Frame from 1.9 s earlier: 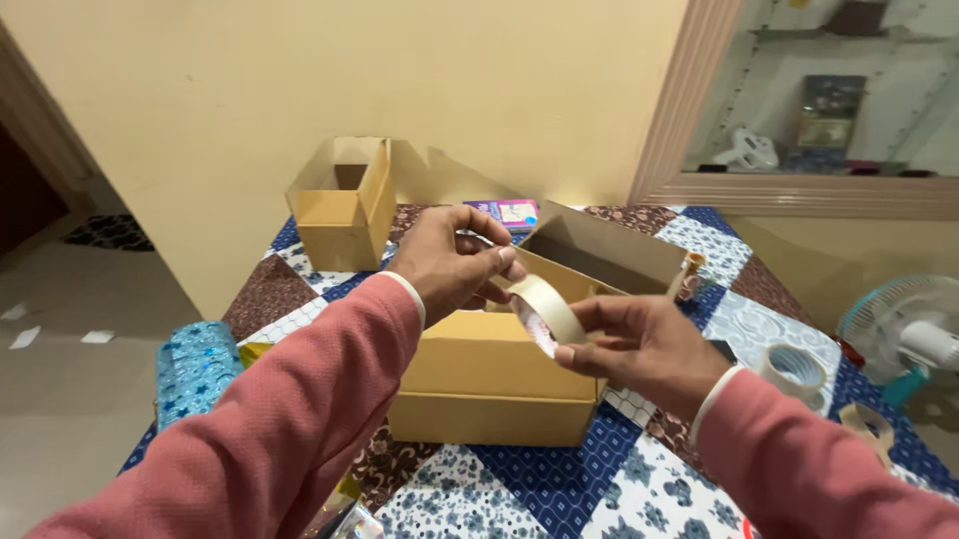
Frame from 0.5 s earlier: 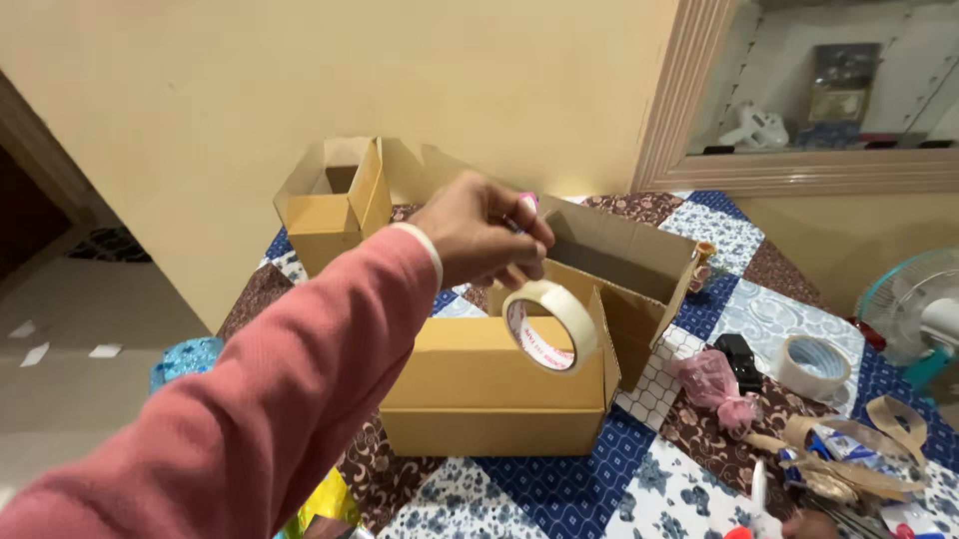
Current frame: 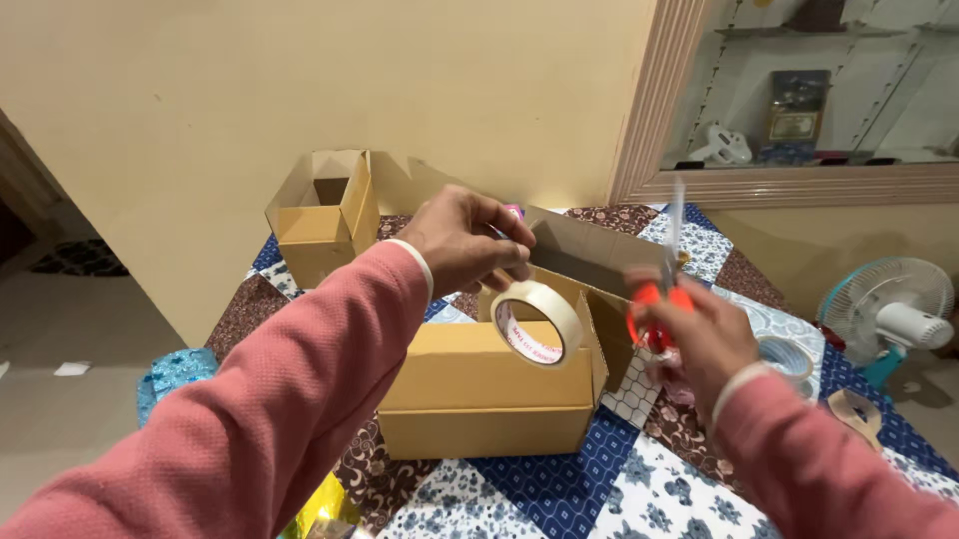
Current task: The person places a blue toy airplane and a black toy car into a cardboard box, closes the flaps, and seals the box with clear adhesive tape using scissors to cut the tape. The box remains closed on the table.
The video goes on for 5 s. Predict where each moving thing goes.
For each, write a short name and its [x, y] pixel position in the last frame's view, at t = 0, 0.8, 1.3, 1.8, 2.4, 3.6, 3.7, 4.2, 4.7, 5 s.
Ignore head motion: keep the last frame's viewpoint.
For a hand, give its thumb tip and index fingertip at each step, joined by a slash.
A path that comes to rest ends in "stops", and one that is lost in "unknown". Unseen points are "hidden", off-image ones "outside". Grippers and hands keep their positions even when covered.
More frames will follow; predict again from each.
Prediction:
narrow clear tape roll: [535, 323] [508, 323] [498, 323] [517, 333] [519, 341] hidden hidden hidden hidden hidden
red-handled scissors: [667, 284] [584, 253] [623, 303] [592, 294] [586, 288] hidden hidden [705, 447] [715, 474] hidden
cut strip of clear tape: hidden hidden hidden hidden hidden [408, 340] [406, 316] [431, 265] [458, 244] [458, 270]
left hand: [521, 253]/[526, 248] [492, 248]/[493, 236] [485, 251]/[494, 247] [502, 263]/[507, 263] [514, 270]/[517, 270] [406, 322]/[408, 325] [399, 315]/[401, 314] [427, 252]/[426, 255] [453, 228]/[458, 239] [454, 259]/[458, 280]
right hand: [653, 318]/[643, 293] [611, 256]/[574, 230] [631, 308]/[597, 280] [608, 319]/[586, 285] [601, 303]/[583, 282] [553, 454]/[549, 431] [563, 453]/[560, 431] [625, 434]/[625, 416] [663, 428]/[663, 415] [630, 400]/[623, 382]

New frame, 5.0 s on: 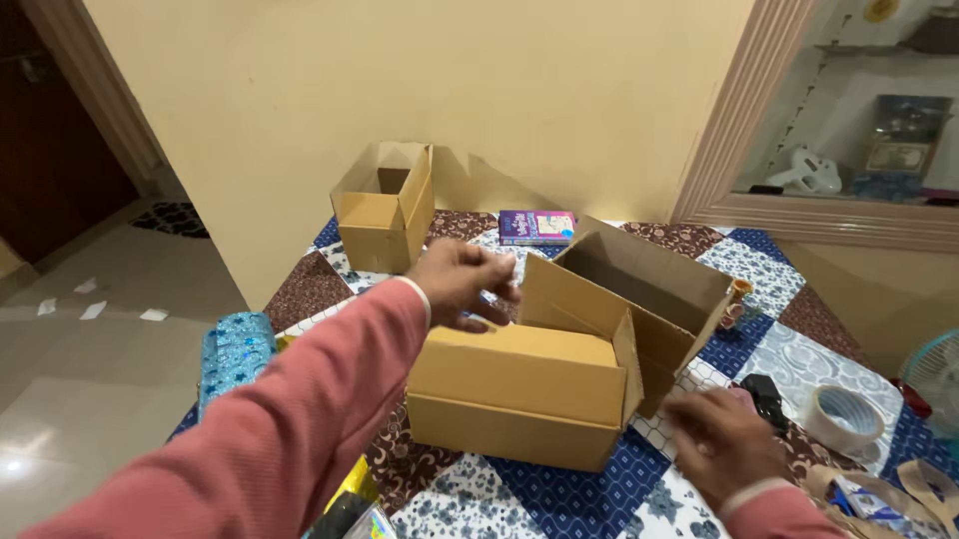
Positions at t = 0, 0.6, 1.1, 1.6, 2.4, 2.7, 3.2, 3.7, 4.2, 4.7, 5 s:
low yellow-brown cardboard box: [517, 392] [454, 374] [500, 384] [495, 383] [496, 382] [495, 383] [495, 378] [488, 376] [493, 355] [493, 358] [490, 369]
cut strip of clear tape: [509, 271] [490, 366] [496, 364] [529, 347] [553, 328] [553, 333] [547, 349] [562, 334] [600, 300] [623, 347] [622, 335]
left hand: [507, 259]/[507, 281] [492, 359]/[493, 353] [499, 355]/[492, 336] [531, 337]/[529, 357] [548, 324]/[547, 362] [547, 331]/[542, 371] [531, 361]/[538, 349] [523, 354]/[525, 349] [533, 360]/[516, 368] [538, 361]/[518, 335] [521, 350]/[515, 331]
right hand: [670, 427]/[665, 407] [509, 411]/[579, 352] [591, 402]/[594, 339] [569, 399]/[563, 369] [564, 315]/[558, 331] [560, 331]/[564, 338] [559, 346]/[562, 343] [558, 331]/[565, 328] [613, 301]/[616, 300] [618, 351]/[632, 347] [634, 331]/[636, 336]

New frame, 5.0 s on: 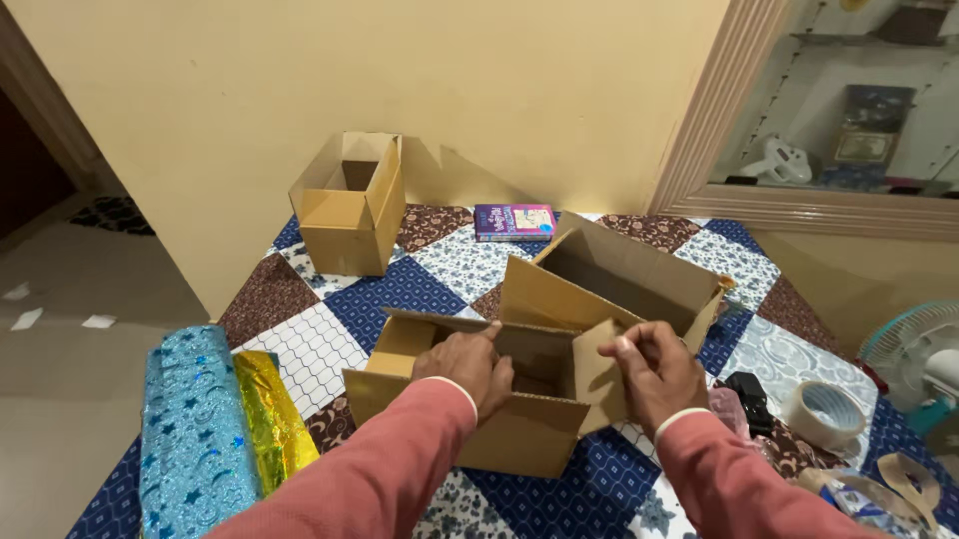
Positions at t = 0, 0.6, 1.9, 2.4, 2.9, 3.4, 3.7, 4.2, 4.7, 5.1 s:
cut strip of clear tape: [611, 346] [571, 372] [561, 367] [575, 381] [568, 379] [570, 378] [575, 371] [566, 371] [569, 370] [575, 382]
left hand: [504, 369]/[497, 345] [507, 454]/[515, 329] [491, 371]/[493, 366] [505, 381]/[519, 371] [560, 384]/[563, 351] [561, 375]/[556, 369] [568, 367]/[566, 358] [562, 372]/[560, 356] [561, 370]/[561, 349] [560, 380]/[562, 376]
right hand: [625, 342]/[626, 347] [573, 367]/[579, 368] [561, 363]/[567, 358] [583, 376]/[579, 371] [579, 375]/[575, 366] [579, 376]/[578, 353] [604, 367]/[594, 351] [578, 342]/[576, 383] [582, 363]/[578, 373] [584, 372]/[588, 378]

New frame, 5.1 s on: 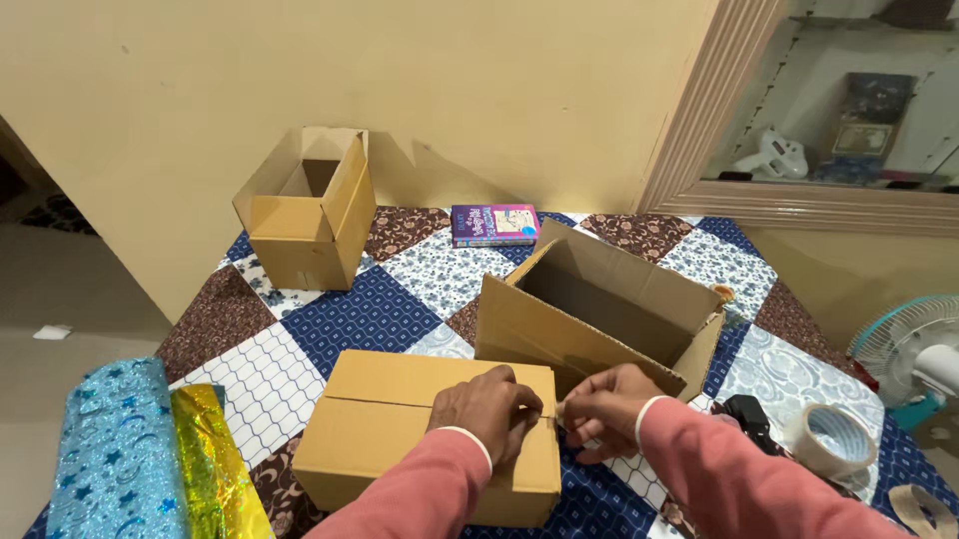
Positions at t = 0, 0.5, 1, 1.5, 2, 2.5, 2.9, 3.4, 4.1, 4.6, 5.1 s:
low yellow-brown cardboard box: [430, 433] [430, 431] [429, 428] [426, 432] [425, 431] [427, 422] [425, 430] [442, 431] [472, 435] [472, 439] [465, 439]
cut strip of clear tape: [551, 416] [548, 393] [546, 406] [552, 419] [555, 435] [541, 468] [519, 483] outside stops
left hand: [533, 420]/[536, 414] [548, 405]/[534, 403] [544, 417]/[532, 407] [536, 420]/[545, 417] [537, 460]/[537, 431] [514, 445]/[522, 424] [453, 429]/[446, 416] [365, 418]/[325, 379] [369, 420]/[349, 394] [364, 399]/[332, 384] [382, 416]/[342, 409]
right hand: [561, 406]/[566, 411] [549, 402]/[566, 420] [542, 407]/[565, 411] [555, 413]/[556, 419] [560, 475]/[550, 412] [563, 436]/[565, 388] [570, 497]/[529, 408] [617, 442]/[629, 421] [573, 458]/[590, 419] [696, 510]/[697, 484] [562, 482]/[567, 424]

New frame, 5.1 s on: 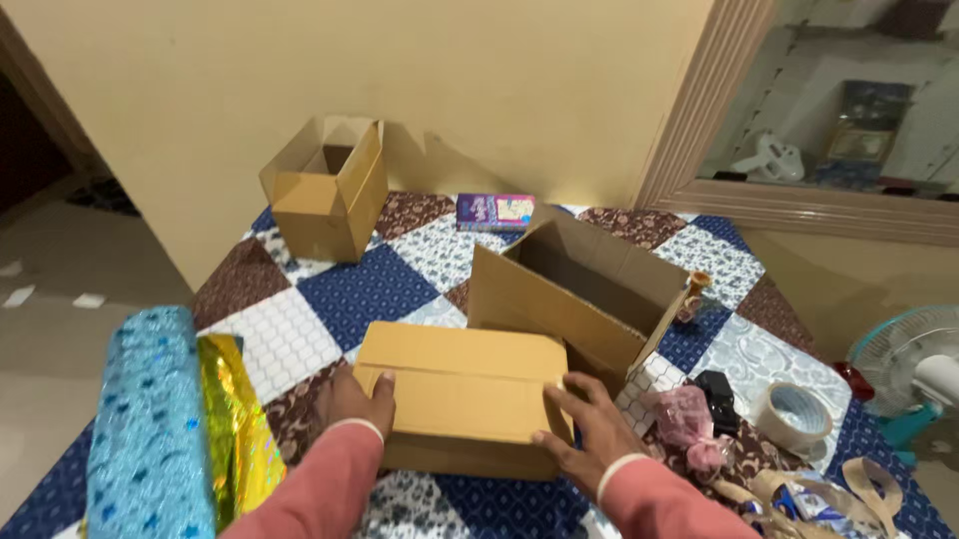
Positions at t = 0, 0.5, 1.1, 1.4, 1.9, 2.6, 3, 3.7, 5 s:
low yellow-brown cardboard box: [462, 397] [474, 407] [482, 409] [481, 419] [469, 413] [477, 407] [484, 413] [490, 442] [490, 442]
large open cardboard box with toys: [577, 299] [586, 311] [594, 304] [601, 323] [595, 329] [603, 317] [599, 232] [519, 311] [532, 334]
left hand: [390, 375]/[356, 368] [386, 387]/[357, 380] [395, 397]/[368, 375] [394, 396]/[359, 387] [380, 390]/[407, 410] [416, 394]/[414, 428] [427, 411]/[432, 427] [380, 373]/[394, 397] [408, 294]/[403, 288]
right hand: [542, 433]/[550, 384] [628, 372]/[638, 347] [686, 310]/[682, 299] [682, 366]/[690, 355] [757, 413]/[773, 416] [705, 379]/[681, 396] [719, 303]/[680, 320] [686, 380]/[646, 389] [671, 408]/[652, 393]

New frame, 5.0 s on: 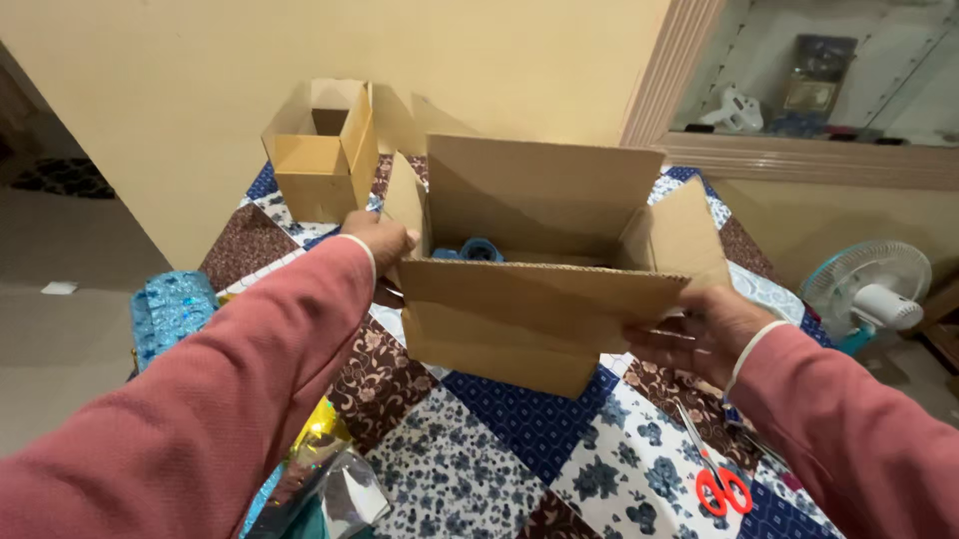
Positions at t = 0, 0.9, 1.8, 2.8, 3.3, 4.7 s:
large open cardboard box with toys: [535, 255] [537, 269] [537, 252] [538, 259] [550, 263] [556, 254]
left hand: [417, 229]/[410, 227] [414, 252]/[397, 249] [412, 236]/[399, 233] [417, 236]/[411, 238] [408, 263]/[431, 278] [446, 274]/[439, 245]
right hand: [660, 296]/[641, 292] [640, 347]/[653, 313] [646, 345]/[665, 323] [626, 343]/[644, 308] [621, 350]/[637, 317] [652, 332]/[660, 298]

